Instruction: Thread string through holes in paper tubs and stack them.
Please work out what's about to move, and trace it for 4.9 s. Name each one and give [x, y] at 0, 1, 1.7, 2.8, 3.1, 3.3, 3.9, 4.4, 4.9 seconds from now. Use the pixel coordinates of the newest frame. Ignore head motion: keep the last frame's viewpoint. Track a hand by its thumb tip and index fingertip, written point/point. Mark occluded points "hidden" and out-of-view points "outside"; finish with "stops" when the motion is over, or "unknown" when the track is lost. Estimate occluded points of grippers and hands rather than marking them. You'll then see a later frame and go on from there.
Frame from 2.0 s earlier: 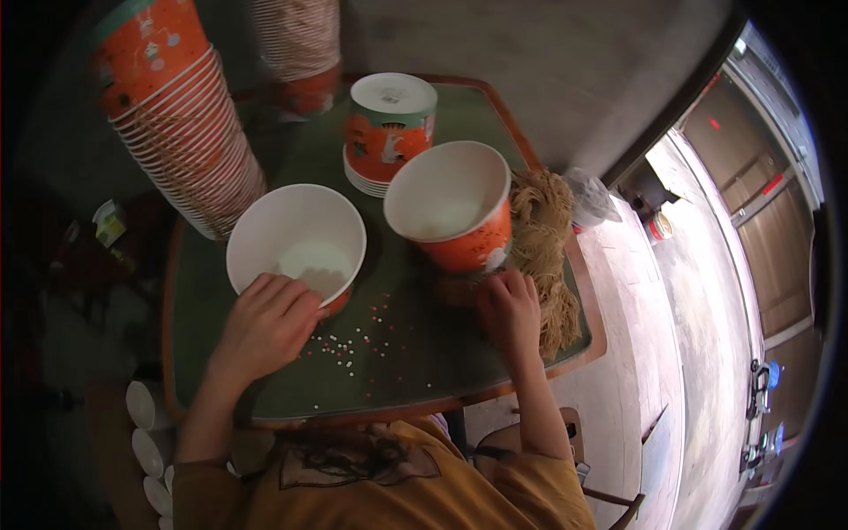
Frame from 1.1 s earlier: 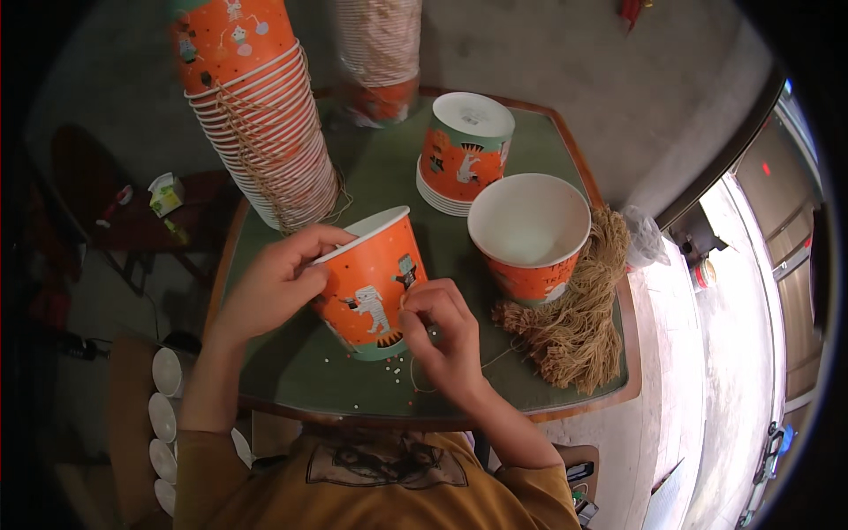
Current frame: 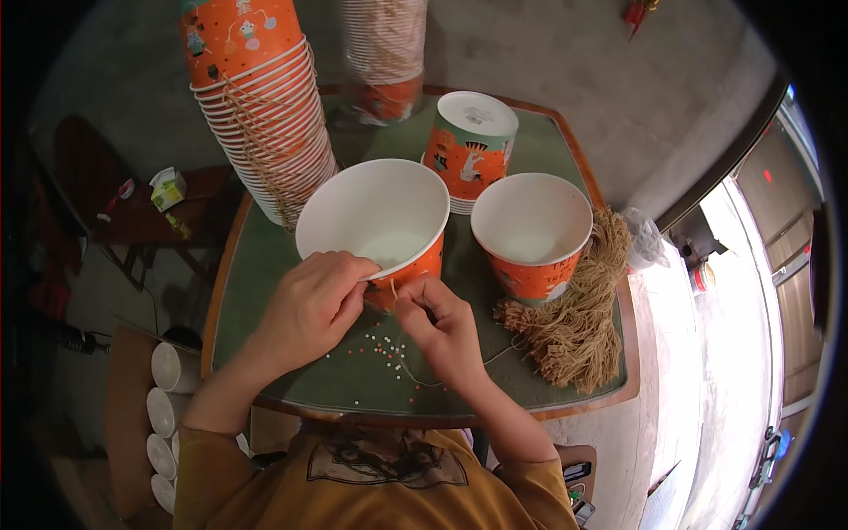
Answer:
orange paper tub with white inside: [375, 232] [380, 252] [395, 252] stops
piece of jute string: [431, 383] [433, 382] [465, 343] [476, 311] [463, 297] [452, 306] [456, 298] [459, 296] [453, 304]
left hand: [361, 286]/[370, 271] [389, 304]/[406, 273] [416, 285]/[411, 282] [446, 300]/[440, 305] [446, 294]/[440, 299] [443, 291]/[444, 294] [435, 289]/[448, 271] [436, 293]/[453, 272] [429, 301]/[435, 293]
right hand: [398, 303]/[402, 309] [411, 307]/[411, 312] [450, 305]/[456, 298] [471, 259]/[464, 255] [453, 306]/[465, 297] [437, 313]/[448, 306] [445, 307]/[459, 290] [443, 301]/[454, 299] [439, 310]/[454, 306]

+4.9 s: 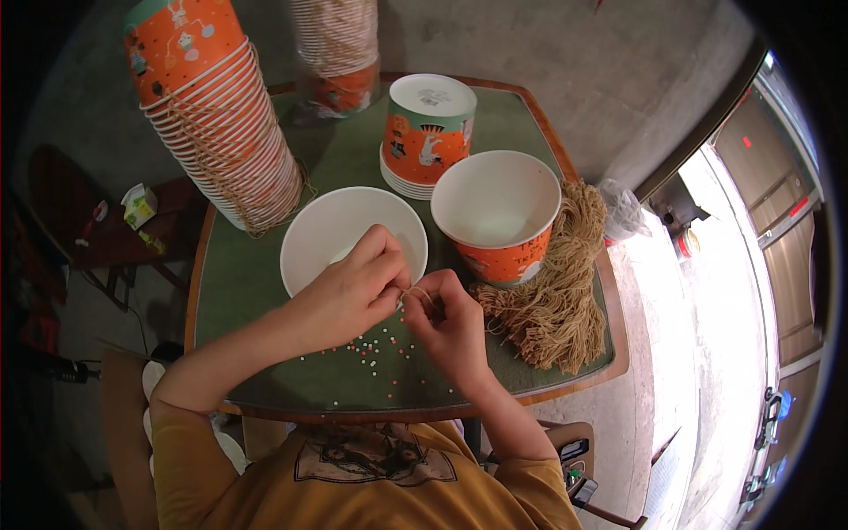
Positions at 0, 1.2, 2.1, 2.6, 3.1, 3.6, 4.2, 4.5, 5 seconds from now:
right hand: [405, 302]/[420, 297] [407, 298]/[412, 296] [401, 303]/[413, 299] [418, 289]/[414, 300] [414, 299]/[428, 291] [413, 304]/[417, 299] stops

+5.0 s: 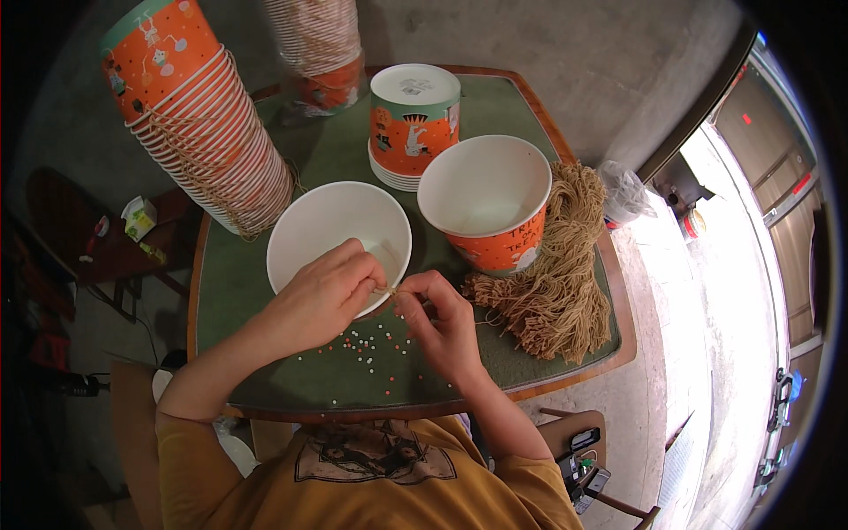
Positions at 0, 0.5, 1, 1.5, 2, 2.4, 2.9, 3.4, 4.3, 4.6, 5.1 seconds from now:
orange paper tub with white inside: [339, 250] [339, 250] [339, 250] [338, 248] [334, 256] [345, 269] [352, 273] [358, 267] [355, 257] [329, 262] [302, 272]
piece of jute string: [407, 297] [408, 302] [408, 316] [415, 333] [408, 346] [411, 383] [397, 389] [406, 391] [397, 398] [399, 313] [364, 262]
left hand: [370, 285]/[373, 280] [379, 302]/[385, 287] [384, 303]/[381, 294] [372, 290]/[374, 276] [412, 472]/[416, 460] outside [286, 411]/[298, 393] [358, 351]/[372, 353] [435, 366]/[438, 325] [322, 291]/[306, 292] [393, 370]/[369, 329]
right hand: [400, 301]/[405, 297] [400, 305]/[404, 298] [398, 320]/[404, 315] [381, 348]/[388, 343] [374, 378]/[370, 368] [362, 407]/[349, 401] [356, 412]/[338, 405] [374, 406]/[374, 400] [447, 490]/[436, 482] [570, 355]/[537, 370] [431, 244]/[412, 243]

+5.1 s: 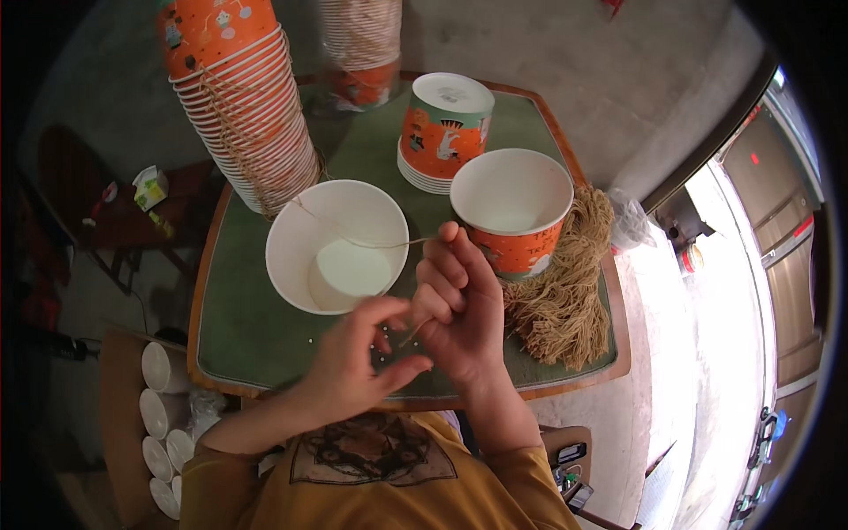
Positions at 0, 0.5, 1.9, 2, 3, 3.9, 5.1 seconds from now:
orange paper tub with white inside: [338, 248] [339, 246] [337, 230] [337, 231] [337, 232] [336, 237] [356, 246]
piece of jute string: [404, 244] [403, 258] [369, 173] [369, 173] [370, 172] [366, 175] [392, 236]
left hand: [415, 352]/[398, 309] [402, 352]/[400, 338] [328, 267]/[344, 252] [328, 268]/[345, 252] [344, 274]/[361, 251] [369, 269]/[379, 268] [410, 267]/[424, 257]
right hand: [467, 235]/[452, 230] [416, 361]/[407, 332] [376, 296]/[375, 286] [376, 296]/[375, 285] [381, 284]/[387, 276] [386, 281]/[394, 276] [433, 266]/[430, 257]

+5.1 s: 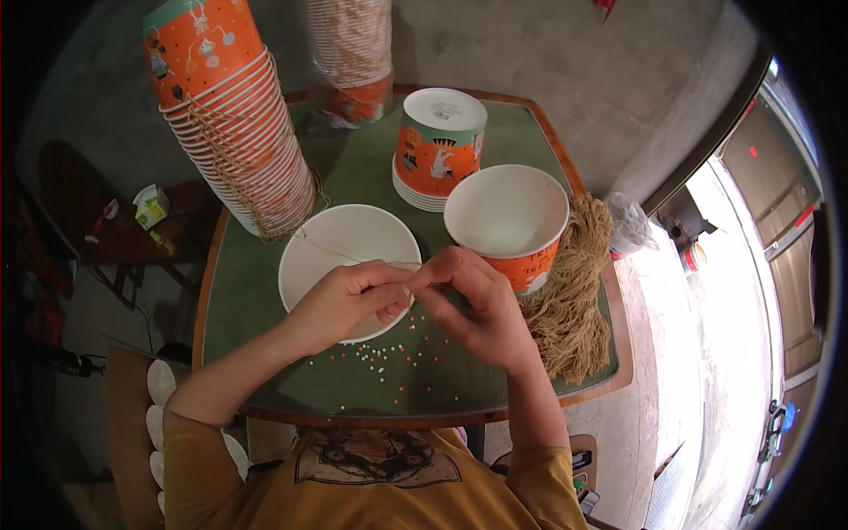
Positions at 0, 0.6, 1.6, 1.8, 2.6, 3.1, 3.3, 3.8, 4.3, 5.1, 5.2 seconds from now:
piece of jute string: [384, 264] [383, 261] [380, 282] [380, 284] [393, 293] [389, 297] stops
left hand: [403, 292]/[417, 281] [410, 303]/[416, 304] [399, 295]/[407, 288] [394, 294]/[403, 281] [393, 308]/[403, 290] [387, 307]/[385, 299] [385, 305]/[383, 298] [393, 308]/[393, 283] [401, 305]/[402, 276] [397, 310]/[412, 282] [395, 308]/[407, 289]
right hand: [425, 294]/[422, 285] [418, 273]/[420, 264] [401, 320]/[407, 309] [407, 318]/[410, 307] [406, 309]/[415, 301] [404, 313]/[413, 306] [400, 313]/[407, 308] [402, 311]/[411, 306] [413, 314]/[423, 299] [412, 317]/[424, 311] [412, 320]/[422, 314]

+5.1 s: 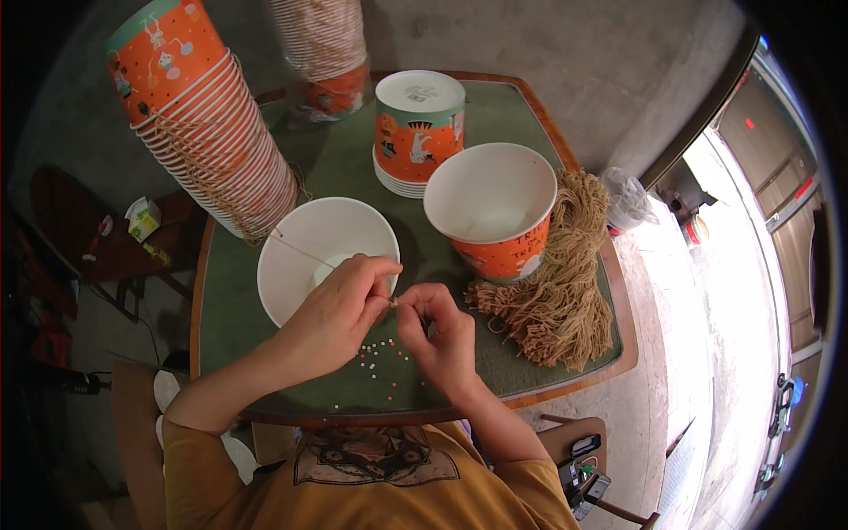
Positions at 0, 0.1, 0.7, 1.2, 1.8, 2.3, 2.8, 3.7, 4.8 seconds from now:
orange paper tub with white inside: [329, 268] [329, 268] [329, 268] [329, 268] [329, 268] [329, 268] [328, 264] [326, 252] [333, 247]
piece of jute string: [376, 295] [376, 296] [371, 297] [378, 304] [376, 300] [374, 300] [375, 302] [353, 299] [345, 304]
left hand: [380, 305]/[392, 275] [377, 304]/[387, 283] [380, 302]/[383, 302] [379, 299]/[382, 299] [375, 296]/[371, 294] [371, 294]/[367, 291] [363, 304]/[366, 291] [347, 341]/[350, 342] [324, 314]/[333, 312]
right hand: [397, 311]/[408, 305] [398, 314]/[407, 307] [388, 322]/[396, 315] [380, 322]/[399, 306] [383, 318]/[397, 314] [383, 327]/[398, 317] [382, 334]/[390, 329] [363, 375]/[350, 361] [359, 392]/[348, 385]

